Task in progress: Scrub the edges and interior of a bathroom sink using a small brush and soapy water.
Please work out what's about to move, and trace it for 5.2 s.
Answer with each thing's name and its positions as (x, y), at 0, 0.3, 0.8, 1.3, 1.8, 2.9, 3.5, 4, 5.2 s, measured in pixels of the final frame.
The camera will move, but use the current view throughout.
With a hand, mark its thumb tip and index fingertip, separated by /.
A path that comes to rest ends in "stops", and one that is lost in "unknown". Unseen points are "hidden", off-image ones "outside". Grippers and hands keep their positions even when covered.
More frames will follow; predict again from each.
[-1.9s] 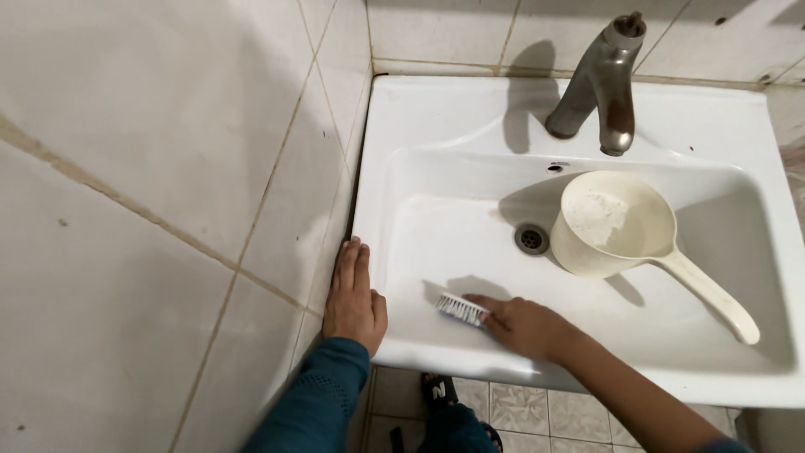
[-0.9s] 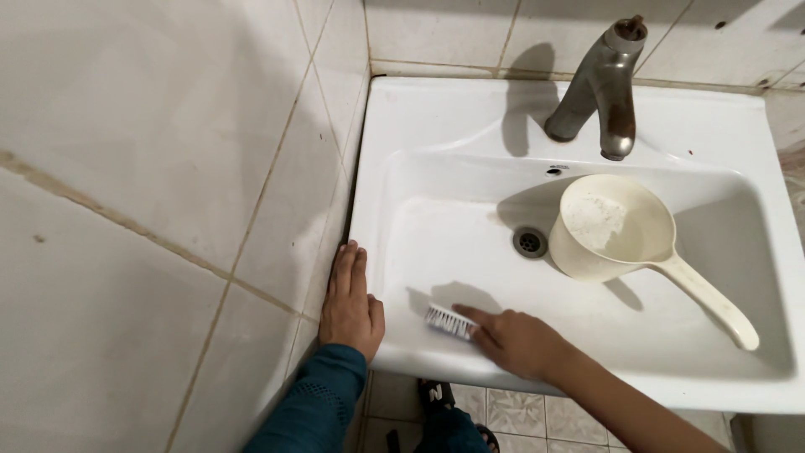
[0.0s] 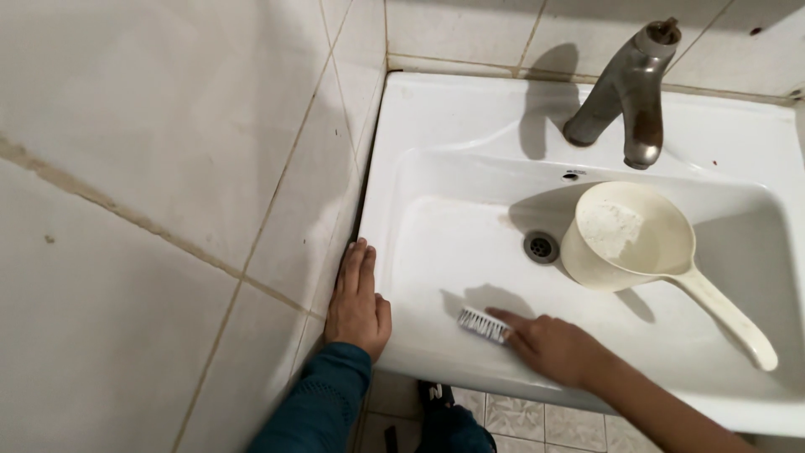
small white and purple scrub brush: (489, 327) (460, 326) (490, 313) (480, 326) (463, 331) (478, 316) (491, 311) (477, 332) (473, 334)
right hand: (507, 333)/(490, 306) (480, 332)/(460, 303) (503, 318)/(491, 293) (500, 330)/(482, 303) (482, 337)/(464, 307) (495, 325)/(477, 296) (506, 317)/(493, 296) (496, 336)/(477, 312) (491, 339)/(474, 313)

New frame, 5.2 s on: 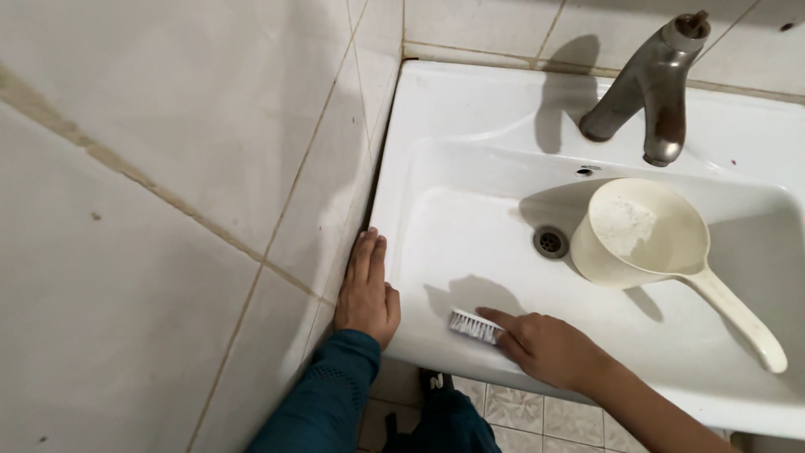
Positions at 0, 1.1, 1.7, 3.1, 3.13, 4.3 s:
small white and purple scrub brush: (481, 328) (498, 299) (493, 306) (608, 265) (617, 262) (626, 229)
right hand: (499, 335)/(481, 307) (512, 305)/(503, 285) (507, 309)/(497, 290) (623, 276)/(616, 253) (630, 273)/(623, 251) (651, 249)/(653, 245)

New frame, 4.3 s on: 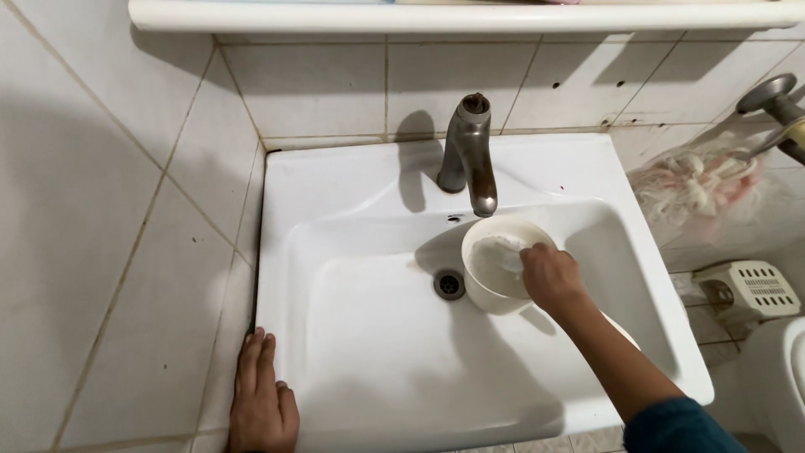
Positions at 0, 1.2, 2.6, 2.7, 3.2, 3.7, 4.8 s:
small white and purple scrub brush: (507, 257) (516, 260) (357, 371) (353, 374) (362, 368) (360, 393) (364, 402)
right hand: (530, 270)/(531, 266) (536, 265)/(534, 283) (386, 370)/(352, 351) (384, 373)/(351, 356) (390, 369)/(359, 350) (397, 389)/(356, 370) (395, 385)/(359, 366)

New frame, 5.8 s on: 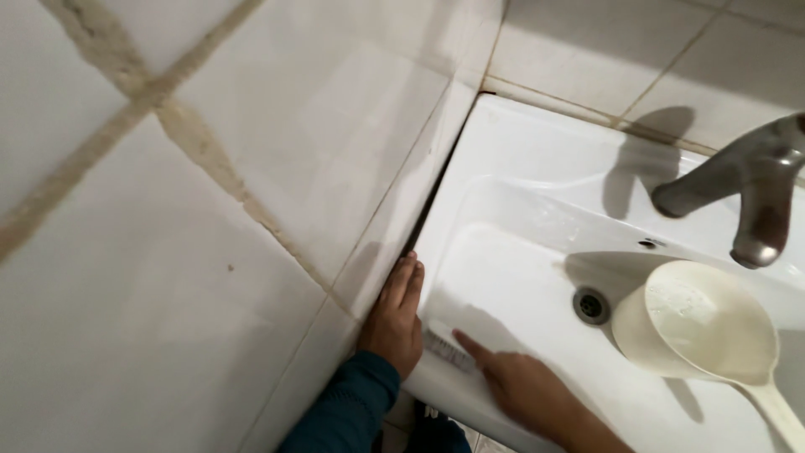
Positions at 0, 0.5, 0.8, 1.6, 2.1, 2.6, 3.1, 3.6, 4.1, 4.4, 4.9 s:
small white and purple scrub brush: (453, 347) (460, 333) (465, 358) (467, 343) (468, 345) (463, 366) (455, 346) (456, 339) (474, 338) (458, 362) (454, 352)
left hand: (405, 310)/(418, 265) (409, 310)/(420, 264) (409, 311)/(420, 264) (403, 341)/(375, 318) (387, 300)/(401, 327) (379, 301)/(401, 320) (374, 311)/(383, 330) (374, 312)/(381, 325) (377, 313)/(385, 331) (376, 313)/(381, 322) (376, 313)/(382, 322)
right hand: (491, 361)/(466, 319) (486, 351)/(465, 313) (494, 370)/(462, 325) (496, 362)/(469, 320) (498, 362)/(470, 321) (491, 383)/(463, 343) (481, 363)/(460, 325) (487, 358)/(466, 321) (498, 354)/(477, 316) (488, 378)/(462, 335) (484, 367)/(460, 326)

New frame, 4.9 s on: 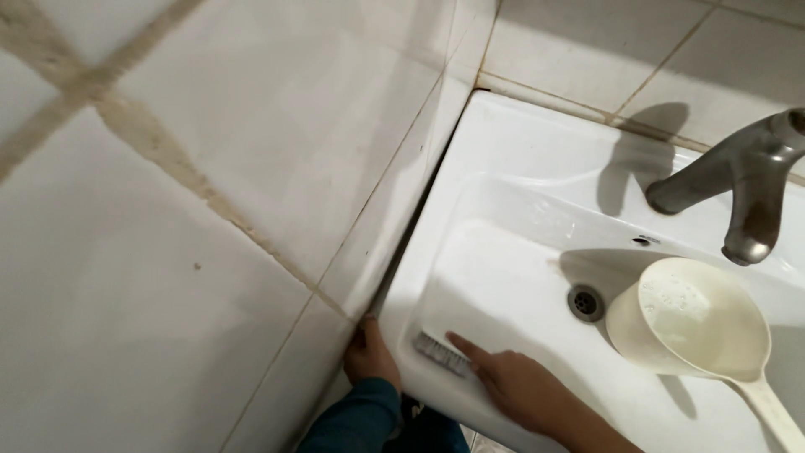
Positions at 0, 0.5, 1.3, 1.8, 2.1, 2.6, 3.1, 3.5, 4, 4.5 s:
small white and purple scrub brush: (447, 354) (450, 342) (449, 354) (449, 338) (444, 354) (438, 364) (443, 354) (449, 335) (446, 352) (449, 362)
right hand: (475, 369)/(452, 329) (476, 358)/(455, 323) (474, 367)/(452, 330) (468, 351)/(451, 317) (463, 366)/(445, 332) (460, 379)/(442, 340) (463, 367)/(448, 330) (467, 345)/(454, 315) (466, 365)/(449, 329) (469, 375)/(448, 335)

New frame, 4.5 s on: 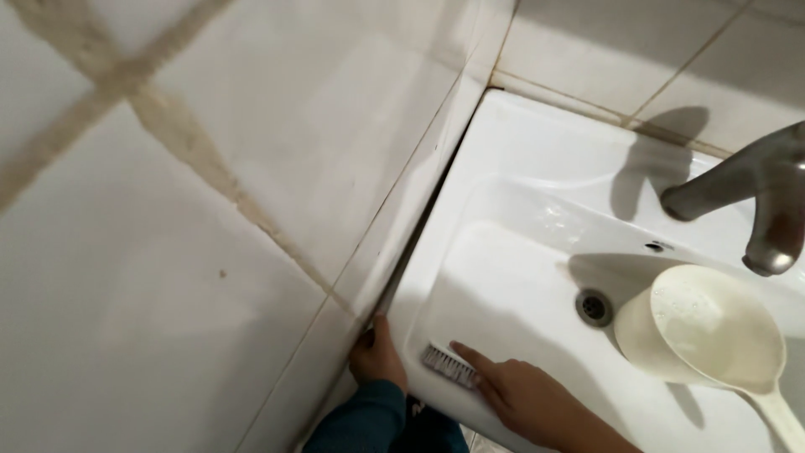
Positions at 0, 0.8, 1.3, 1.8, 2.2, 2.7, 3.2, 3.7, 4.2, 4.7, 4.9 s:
small white and purple scrub brush: (454, 366) (461, 364) (455, 371) (457, 347) (485, 350) (467, 368) (454, 347) (487, 348) (490, 375) (454, 350) (472, 380)
right hand: (475, 381)/(454, 339) (482, 376)/(463, 342) (475, 382)/(457, 346) (476, 359)/(459, 325) (503, 361)/(488, 328) (490, 380)/(469, 346) (473, 362)/(458, 327) (507, 363)/(493, 328) (507, 384)/(491, 347) (472, 367)/(460, 329) (496, 398)/(477, 355)

